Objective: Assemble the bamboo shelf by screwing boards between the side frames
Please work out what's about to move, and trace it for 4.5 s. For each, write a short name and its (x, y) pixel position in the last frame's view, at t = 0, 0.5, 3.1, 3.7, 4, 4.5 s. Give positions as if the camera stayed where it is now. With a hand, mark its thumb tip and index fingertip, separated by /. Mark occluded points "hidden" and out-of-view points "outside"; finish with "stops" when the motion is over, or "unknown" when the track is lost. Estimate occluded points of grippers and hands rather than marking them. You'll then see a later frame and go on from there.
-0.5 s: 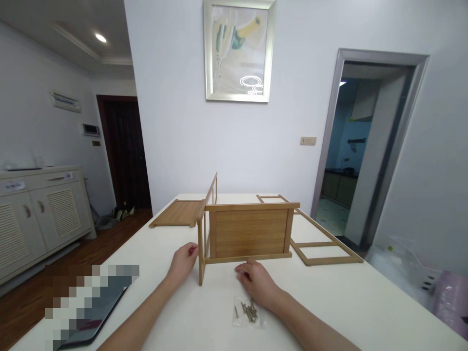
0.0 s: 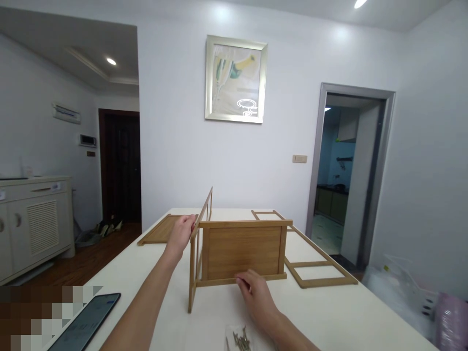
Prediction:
left hand: (194, 214)/(194, 224) (198, 219)/(197, 227) (198, 220)/(193, 227) (199, 222)/(195, 223) (196, 219)/(192, 225) (199, 221)/(195, 228)
right hand: (241, 277)/(235, 279) (273, 249)/(283, 239) (282, 250)/(284, 242) stops

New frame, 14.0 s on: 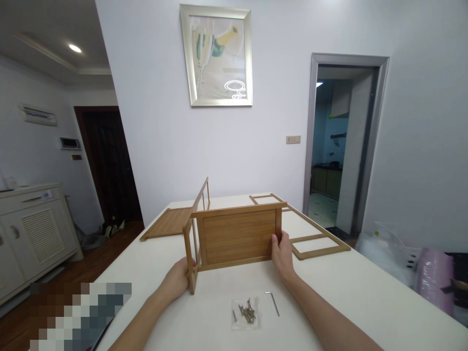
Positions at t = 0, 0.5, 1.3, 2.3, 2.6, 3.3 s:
left hand: (195, 268)/(195, 269) (185, 247)/(199, 247) (205, 253)/(194, 271) (203, 258)/(194, 276) stops
right hand: (275, 234)/(276, 228) (275, 234)/(276, 229) (288, 239)/(284, 237) (298, 255)/(301, 266) (295, 257)/(296, 265) (300, 323)/(285, 321)

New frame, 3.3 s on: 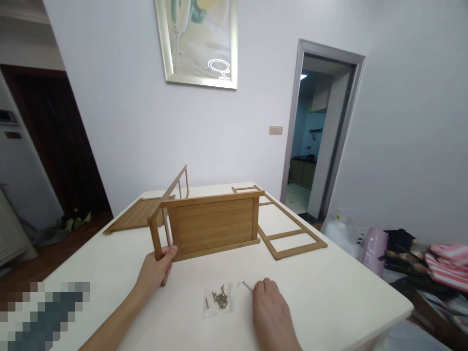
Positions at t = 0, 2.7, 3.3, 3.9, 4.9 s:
bamboo shelf board joined to side frame: (211, 225) (217, 225) (217, 225) (217, 225) (226, 222)
metal hex key: (246, 286) (150, 259) (165, 263) (164, 263) (175, 271)
left hand: (176, 246)/(166, 266) (147, 251)/(146, 259) (159, 256)/(160, 261) (161, 259)/(161, 262) (177, 258)/(173, 264)

